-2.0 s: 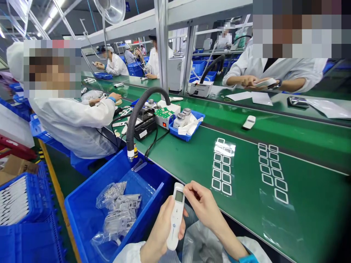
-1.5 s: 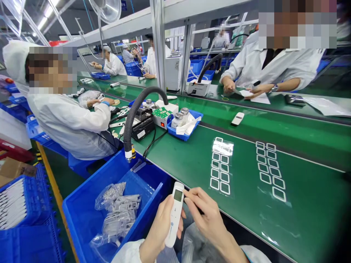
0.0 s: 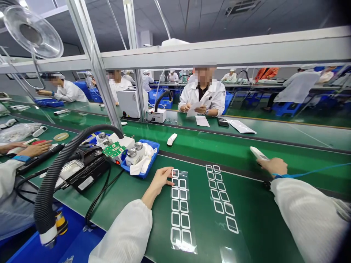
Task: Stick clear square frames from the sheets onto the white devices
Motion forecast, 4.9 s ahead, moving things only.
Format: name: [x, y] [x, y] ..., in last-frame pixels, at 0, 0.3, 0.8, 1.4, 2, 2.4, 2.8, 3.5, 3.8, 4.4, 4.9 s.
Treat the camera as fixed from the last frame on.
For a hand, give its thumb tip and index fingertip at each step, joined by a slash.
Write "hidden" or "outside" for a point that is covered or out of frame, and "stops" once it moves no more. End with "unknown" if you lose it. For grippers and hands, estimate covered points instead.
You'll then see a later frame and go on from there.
white thermometer device: [260, 155] [252, 153] [250, 163] [250, 163] [250, 163] [250, 163] [250, 163] [250, 163] [250, 163] hidden hidden
white thermometer device: hidden hidden [315, 235] [315, 235] [313, 242] outside outside outside outside outside outside
clear square frame: [175, 173] [175, 173] [176, 177] [204, 187] [205, 215] [206, 243] [120, 260] [56, 261] [50, 260] outside outside
clear sheet of square frames: [180, 210] [181, 212] [181, 218] [175, 215] [176, 211] stops
left hand: [173, 168]/[175, 169] [175, 169]/[176, 171] [175, 173]/[175, 172] [174, 174]/[172, 171] [167, 174]/[164, 167] [180, 251]/[193, 234] outside outside outside outside outside
right hand: [258, 161]/[264, 165] [239, 157]/[240, 160] [181, 171]/[180, 174] [214, 189]/[212, 193] [315, 256]/[324, 235] outside [127, 260]/outside [59, 255]/[63, 259] [55, 253]/[57, 258] outside outside

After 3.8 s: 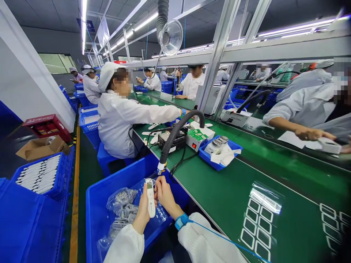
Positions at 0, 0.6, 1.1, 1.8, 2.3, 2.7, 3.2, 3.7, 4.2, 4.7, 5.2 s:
white thermometer device: [150, 199] [180, 236] outside outside outside outside [345, 252] outside outside stops
clear square frame: [152, 183] [197, 225] [221, 243] [213, 242] [210, 240] [227, 257] [314, 254] hidden hidden hidden hidden
clear square frame: hidden hidden hidden hidden hidden hidden hidden [279, 208] [285, 210] [278, 203] [274, 201]
clear sheet of square frames: [260, 221] [260, 221] [260, 221] [260, 221] [260, 221] [260, 221] [260, 221] [260, 226] [262, 230] [250, 216] [246, 214]
left hand: [147, 182]/[155, 191] [171, 212]/[180, 233] [192, 230]/[205, 254] [204, 236]/outside [207, 235]/[213, 260] outside [263, 207]/[252, 210] [263, 195]/[257, 200] [272, 195]/[265, 197] [271, 188]/[261, 191] [265, 185]/[257, 188]
right hand: [157, 181]/[156, 184] [201, 216]/[204, 226] [226, 234]/[229, 247] [216, 231]/[219, 244] [223, 252]/[213, 236] [233, 245]/[222, 238] outside/[313, 257] outside [292, 206]/[284, 206] [275, 209]/[277, 222] [284, 196]/[284, 205]

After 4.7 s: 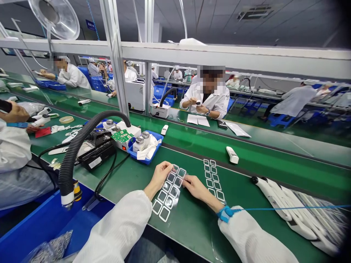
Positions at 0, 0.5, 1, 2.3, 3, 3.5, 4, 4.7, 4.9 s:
white thermometer device: hidden hidden [287, 206] [76, 251] [53, 255] [48, 248] outside outside outside
clear square frame: [182, 173] [180, 172] [222, 175] [109, 228] [70, 227] [93, 219] [133, 250] [133, 255] [132, 256]
left hand: [175, 165]/[172, 169] [172, 164]/[170, 168] [172, 164]/[169, 165] [87, 233]/[95, 226] [57, 228]/[79, 228] [59, 219]/[81, 217] [86, 253]/[103, 258] [122, 260]/outside [123, 260]/outside
right hand: [180, 179]/[183, 187] [182, 167]/[184, 172] [230, 186]/[228, 179] [112, 233]/[114, 231] [71, 220]/[74, 224] [93, 214]/[98, 217] [135, 240]/[142, 246] [137, 244]/[142, 253] [136, 244]/[138, 255]

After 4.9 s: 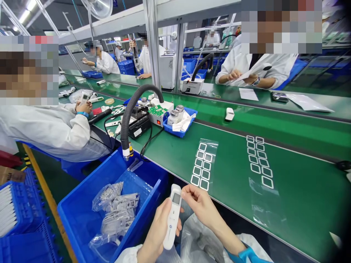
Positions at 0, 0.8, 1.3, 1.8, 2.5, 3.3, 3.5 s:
white thermometer device: [173, 216] [188, 211] [224, 188] [319, 125] [348, 108] stops
clear square frame: [177, 198] [190, 199] [222, 193] hidden hidden hidden hidden
clear sheet of square frames: [203, 166] [203, 166] [203, 166] [202, 169] [208, 171] [213, 169] [211, 163]
left hand: [172, 197]/[180, 205] [193, 204]/[190, 211] [215, 180]/[214, 186] [209, 139]/[204, 144] [214, 138]/[210, 144] [215, 137]/[208, 143] [214, 137]/[208, 140]
right hand: [181, 190]/[182, 198] [193, 190]/[188, 187] [232, 197]/[219, 185] [308, 132]/[311, 138] [227, 141]/[225, 145] [240, 153]/[235, 156] outside

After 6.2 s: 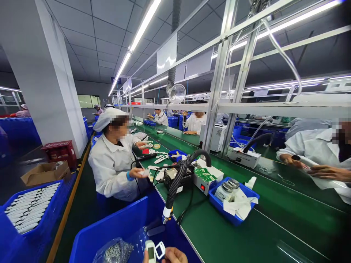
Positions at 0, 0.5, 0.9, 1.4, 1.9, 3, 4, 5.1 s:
white thermometer device: hidden hidden [154, 256] outside outside outside outside outside
clear square frame: hidden [153, 243] [157, 232] outside outside outside hidden hidden

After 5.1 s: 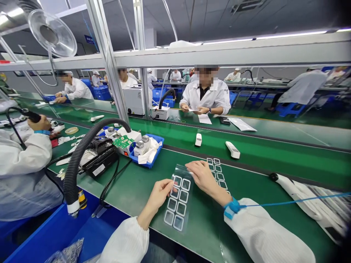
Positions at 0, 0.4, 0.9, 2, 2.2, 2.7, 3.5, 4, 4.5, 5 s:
white thermometer device: [307, 205] [307, 205] [307, 205] [307, 205] [307, 205] [307, 205] [329, 211] [297, 195] [175, 218] outside
clear square frame: [186, 185] [190, 190] [189, 189] [189, 193] [190, 193] [190, 173] [312, 182] [303, 177] [193, 183] [88, 228]
clear sheet of square frames: [178, 199] [180, 206] [180, 208] [179, 214] [180, 214] [184, 214] [181, 190] [180, 184] stops
left hand: [176, 181]/[178, 185] [177, 184]/[181, 186] [177, 185]/[179, 189] [179, 187]/[181, 192] [180, 187]/[181, 191] [186, 187]/[188, 191] [181, 168]/[180, 168] [169, 169]/[169, 169] [173, 207]/[175, 198] [60, 250]/[81, 241]
right hand: [190, 168]/[185, 167] [184, 194]/[188, 207] [197, 187]/[196, 189] [195, 189]/[195, 193] [196, 189]/[197, 195] [195, 189]/[192, 175] [301, 206]/[311, 188] [298, 198]/[309, 182] [200, 212]/[198, 191] [89, 223]/[94, 228]

